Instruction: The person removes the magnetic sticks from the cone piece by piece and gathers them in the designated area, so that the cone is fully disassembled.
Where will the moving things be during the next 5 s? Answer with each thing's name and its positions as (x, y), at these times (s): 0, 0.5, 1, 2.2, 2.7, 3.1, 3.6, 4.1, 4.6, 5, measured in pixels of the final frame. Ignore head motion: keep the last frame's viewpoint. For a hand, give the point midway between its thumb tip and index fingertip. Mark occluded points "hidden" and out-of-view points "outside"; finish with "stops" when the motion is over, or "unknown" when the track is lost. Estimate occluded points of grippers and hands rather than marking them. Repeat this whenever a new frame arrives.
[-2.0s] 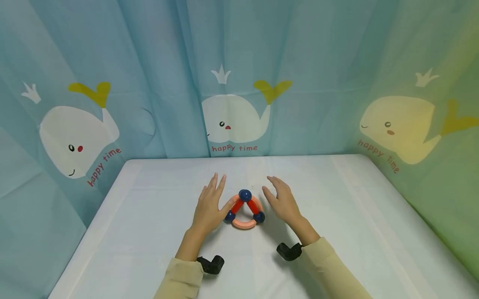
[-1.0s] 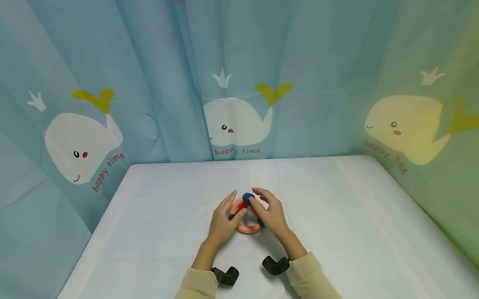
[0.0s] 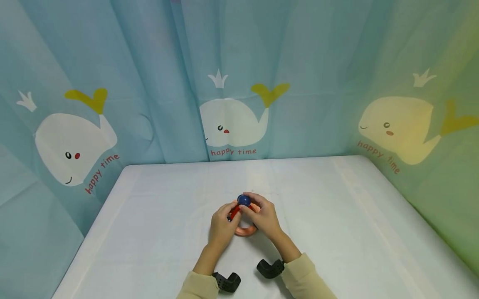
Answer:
left hand: (249, 207) (250, 207) (248, 206) (241, 207) (253, 218) (258, 217) (261, 215) (260, 214) (262, 214) (264, 214)

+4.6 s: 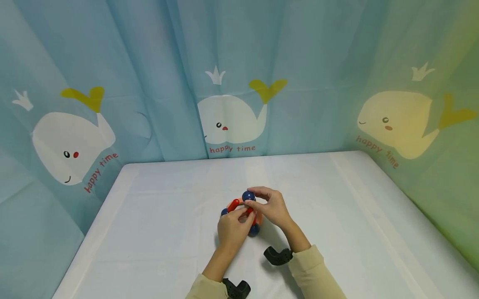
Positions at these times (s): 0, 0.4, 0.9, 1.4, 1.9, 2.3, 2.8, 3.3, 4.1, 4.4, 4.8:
blue magnetic ball: (249, 197) (249, 194) (251, 192) (251, 189) (258, 181) (263, 181) (273, 184) stops
left hand: (261, 210) (263, 210) (253, 194) (261, 194) (262, 192) (262, 192) (262, 192) (259, 192) (264, 223) (267, 225) (269, 223)
right hand: (256, 197) (257, 194) (259, 192) (260, 189) (265, 182) (271, 180) (280, 182) (281, 184) (285, 189) (276, 202) (267, 213)

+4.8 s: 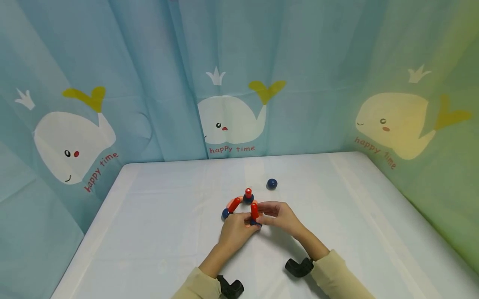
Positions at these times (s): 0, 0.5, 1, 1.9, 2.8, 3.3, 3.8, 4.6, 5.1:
short red magnetic stick: (254, 211) (255, 211) (258, 211) (274, 200) stops
left hand: (269, 222) (269, 223) (270, 222) (268, 221) (268, 221) (268, 219) (249, 207) (241, 212) (241, 212)
right hand: (266, 212) (265, 215) (265, 214) (281, 204) (285, 206) (285, 207) (277, 197) (243, 205) (243, 203)

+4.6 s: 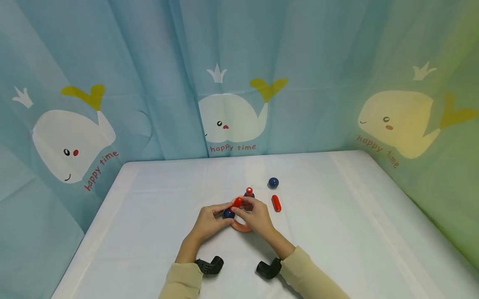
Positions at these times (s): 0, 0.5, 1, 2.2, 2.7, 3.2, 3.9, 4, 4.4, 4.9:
short red magnetic stick: (237, 203) (237, 204) (238, 202) (282, 193) (287, 199) (284, 200) stops
left hand: (242, 212) (242, 211) (241, 212) (241, 212) (242, 212) (241, 212) (241, 212) (242, 212) (241, 212) (250, 199)
right hand: (244, 204) (245, 203) (247, 202) (291, 192) (296, 198) stops

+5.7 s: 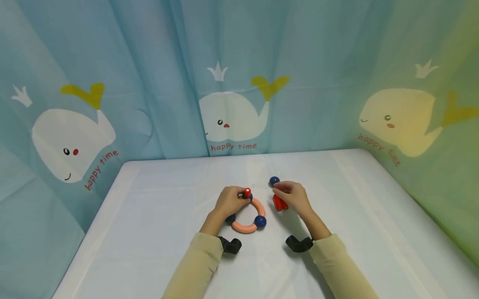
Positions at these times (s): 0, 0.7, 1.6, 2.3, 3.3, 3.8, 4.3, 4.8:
short red magnetic stick: (247, 193) (248, 193) (252, 188) (273, 190) (293, 192) (293, 199) stops
right hand: (282, 189) (255, 195) (259, 189) (280, 192) (302, 192) (302, 199) stops

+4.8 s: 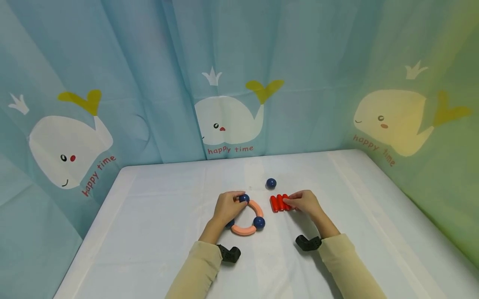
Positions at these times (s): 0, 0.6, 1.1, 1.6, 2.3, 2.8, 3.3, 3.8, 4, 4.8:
curved peach magnetic stick: (243, 232) (243, 232) (249, 232) (250, 233) (250, 235) (251, 235) (246, 234) (246, 234) (247, 234) (274, 213)
left hand: (255, 197) (258, 215) (264, 234) (261, 235) (264, 236) (263, 236) (249, 220) (245, 224) stops
right hand: (296, 200) (293, 199) (272, 214) (268, 222) (269, 218) (268, 214) (264, 221) (260, 235) (261, 236) (288, 215)

